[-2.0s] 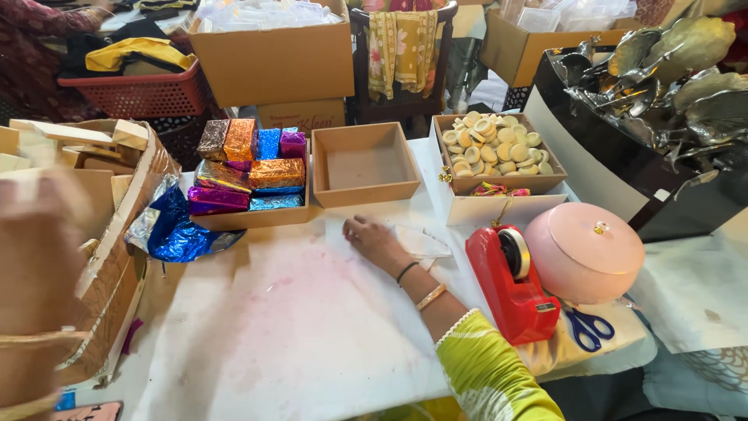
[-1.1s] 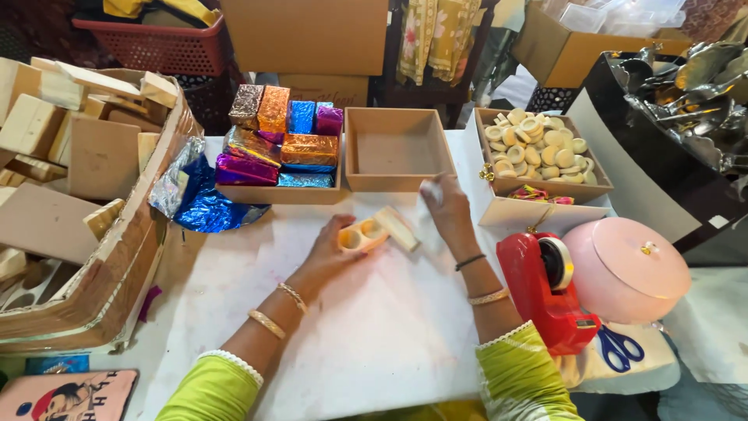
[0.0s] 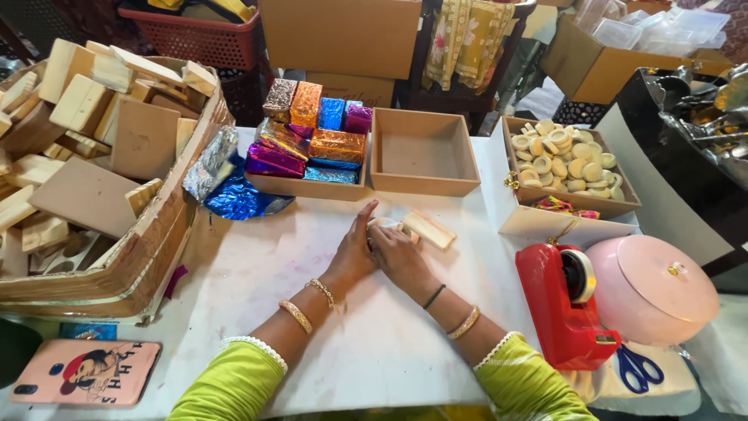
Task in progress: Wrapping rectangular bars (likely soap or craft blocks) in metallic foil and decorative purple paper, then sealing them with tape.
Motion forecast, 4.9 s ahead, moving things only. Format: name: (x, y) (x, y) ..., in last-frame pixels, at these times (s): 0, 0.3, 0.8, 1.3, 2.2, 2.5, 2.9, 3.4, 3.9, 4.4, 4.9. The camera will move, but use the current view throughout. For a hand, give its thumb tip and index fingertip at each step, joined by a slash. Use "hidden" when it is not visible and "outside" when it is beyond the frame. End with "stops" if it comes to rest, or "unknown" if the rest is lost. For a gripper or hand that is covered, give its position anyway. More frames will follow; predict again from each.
wooden box with swivel lid: (400, 232) (406, 233) (395, 244) (405, 243) (390, 232) (390, 230) (392, 229) (387, 231) (381, 234) (392, 228) (390, 228)
white wiping cloth: (383, 226) (394, 221) (416, 211) (429, 220) (446, 227) stops
left hand: (386, 251)/(373, 200) (378, 248)/(373, 200) (400, 269)/(389, 208) (398, 263)/(392, 215) (387, 250)/(372, 211) (384, 248)/(373, 215) stops
right hand: (374, 247)/(372, 237) (371, 247)/(372, 240) (408, 208)/(417, 205) (429, 206)/(430, 207) (472, 187)/(476, 183) (513, 173)/(528, 161) (547, 171)/(557, 158) (500, 147)/(512, 146) (391, 221)/(391, 219) (488, 167)/(494, 158) (505, 178)/(522, 169)

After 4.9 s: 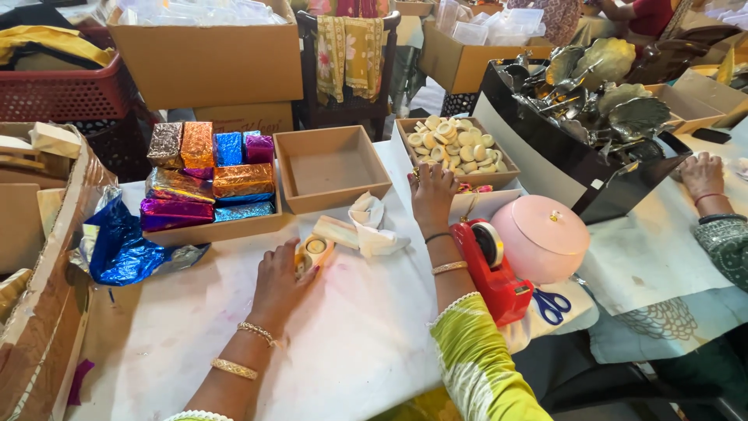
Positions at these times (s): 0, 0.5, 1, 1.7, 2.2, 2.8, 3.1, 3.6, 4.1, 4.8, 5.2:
wooden box with swivel lid: (314, 249) (313, 251) (312, 250) (312, 250) (310, 253) (310, 255) (310, 250) (307, 250) (303, 249) (296, 260) (308, 255)
white wiping cloth: (373, 227) (373, 227) (373, 227) (373, 227) (373, 227) (373, 227) (373, 227) (373, 227) (373, 227) (300, 240) (329, 248)
left hand: (316, 270)/(298, 240) (314, 271)/(297, 242) (312, 271)/(294, 243) (313, 273)/(294, 243) (312, 288)/(291, 235) (310, 286)/(292, 247) (311, 283)/(290, 246) (309, 275)/(288, 243) (298, 267)/(282, 241) (304, 274)/(292, 243) (308, 273)/(297, 245)
right hand: (410, 177)/(422, 166) (422, 158)/(432, 155) (482, 164)/(493, 151) (483, 148)/(493, 138) (319, 218)/(322, 207) (334, 220)/(344, 217) (346, 220)/(357, 225) (327, 237)/(331, 241) (358, 249)/(361, 223) (299, 240)/(302, 239) (323, 218)/(324, 220)

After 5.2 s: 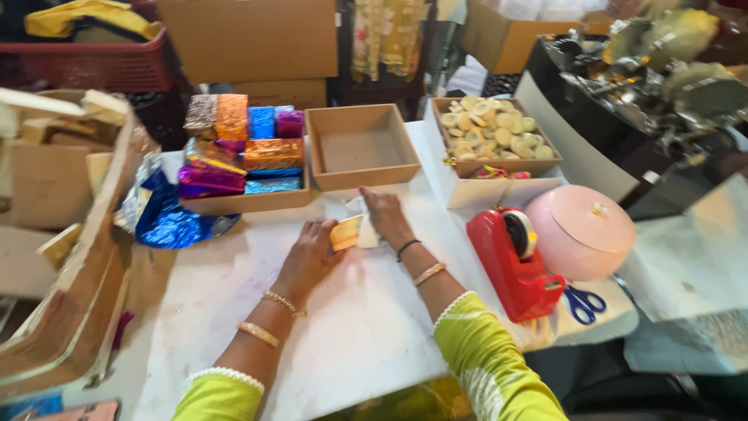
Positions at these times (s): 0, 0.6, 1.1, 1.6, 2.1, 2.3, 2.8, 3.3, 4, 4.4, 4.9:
white wiping cloth: (365, 225) (387, 227) (388, 227) (395, 227) (394, 230) (417, 215) stops
purple and silver foil sheet: hidden outside outside outside outside outside outside outside (311, 245) (376, 226) (366, 239)
left hand: (345, 250)/(336, 222) (327, 251)/(295, 205) (317, 333)/(287, 303) outside outside outside outside outside (363, 258)/(365, 247) (386, 272)/(394, 262) (351, 223)/(347, 200)
right hand: (362, 197)/(363, 199) (392, 176)/(400, 181) (390, 174)/(400, 179) (392, 173)/(399, 176) (389, 179)/(400, 181) (389, 191)/(400, 186) (382, 193)/(385, 192) (382, 194)/(384, 192) (378, 203)/(354, 199) (388, 203)/(388, 198) (373, 215)/(371, 208)

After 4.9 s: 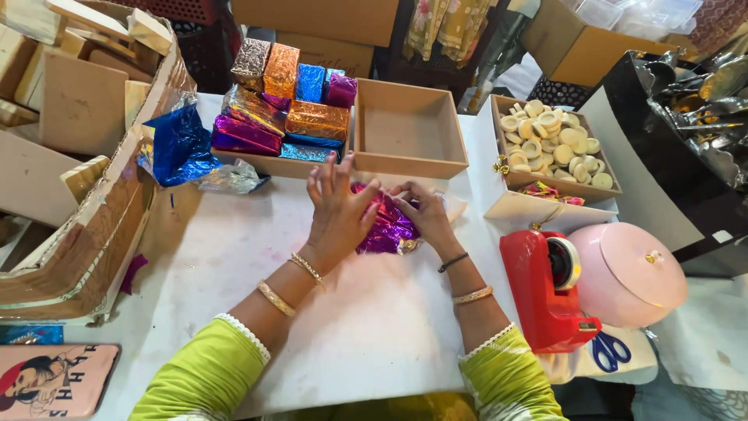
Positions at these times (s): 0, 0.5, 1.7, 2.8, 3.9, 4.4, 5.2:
purple and silver foil sheet: (385, 225) (371, 229) (386, 221) (358, 216) (353, 214) (351, 221) (351, 238)
left hand: (375, 206)/(377, 182) (342, 190)/(339, 188) (387, 252)/(389, 210) (328, 186)/(315, 179) (337, 221)/(328, 182) (312, 223)/(309, 192) (340, 207)/(334, 178)
right hand: (395, 201)/(395, 194) (404, 196)/(404, 188) (419, 193)/(423, 184) (366, 230)/(366, 191) (362, 225)/(366, 189) (364, 226)/(369, 188) (355, 221)/(357, 209)

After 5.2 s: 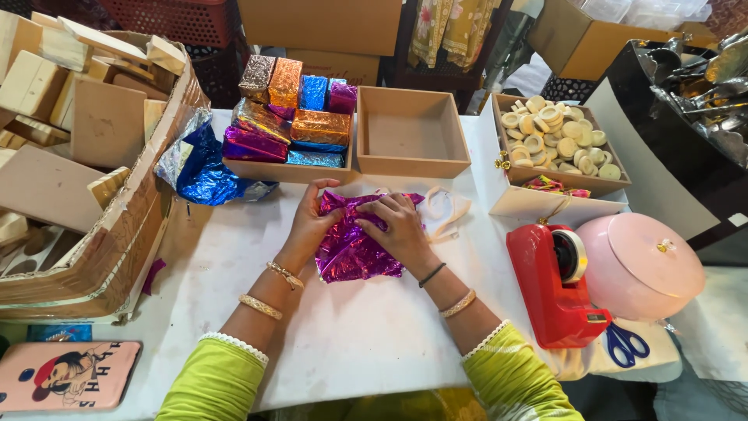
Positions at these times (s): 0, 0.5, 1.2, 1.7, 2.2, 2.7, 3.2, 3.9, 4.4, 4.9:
purple and silver foil sheet: (356, 240) (361, 239) (349, 230) (345, 227) (355, 256) (343, 250) (352, 226) (362, 228) (382, 239) (379, 245)
left hand: (345, 210)/(339, 183) (354, 212)/(347, 186) (323, 200)/(319, 177) (300, 195)/(301, 171) (345, 224)/(352, 210) (312, 215)/(322, 209) (308, 188)/(326, 189) (308, 205)/(305, 185) (375, 258)/(391, 243) (376, 274)/(386, 235)
right hand: (358, 222)/(360, 210) (364, 217)/(367, 208) (369, 225)/(378, 193) (395, 219)/(394, 193) (390, 261)/(385, 242) (396, 289)/(378, 271) (390, 208)/(388, 195) (407, 194)/(407, 187) (405, 200)/(411, 198) (380, 234)/(385, 224)

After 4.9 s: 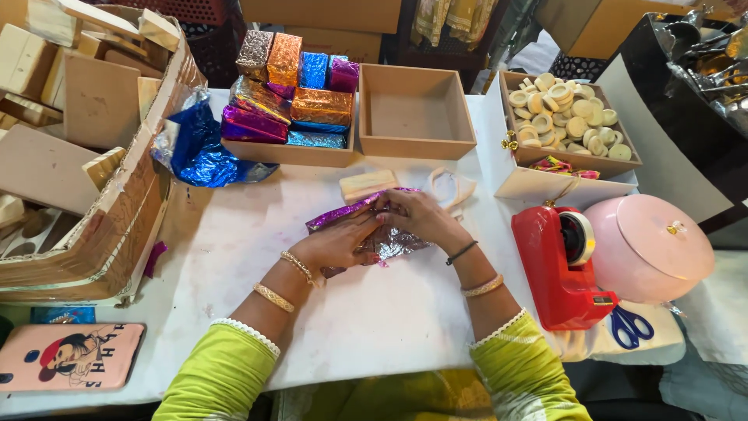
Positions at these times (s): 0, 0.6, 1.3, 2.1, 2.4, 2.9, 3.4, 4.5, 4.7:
wooden box with swivel lid: (368, 185) (368, 185) (366, 184) (383, 177) (381, 182) (370, 178) (370, 198) (370, 201) (372, 195)
purple and silver foil sheet: (380, 232) (375, 231) (376, 230) (372, 227) (371, 230) (366, 230) (352, 234) (358, 244) (361, 250)
left hand: (377, 261)/(387, 221) (376, 254)/(383, 244) (371, 245)/(388, 234) (378, 245)/(390, 231) (373, 246)/(388, 232) (378, 250)/(373, 203) (356, 225)/(340, 189) (330, 216)/(332, 218) (340, 231)/(351, 225)
right hand: (381, 220)/(386, 210) (393, 194)/(395, 175) (380, 188)/(383, 164) (387, 190)/(382, 164) (378, 192)/(386, 167) (371, 194)/(383, 171) (371, 214)/(379, 190) (372, 224)/(373, 184) (375, 222)/(377, 182)

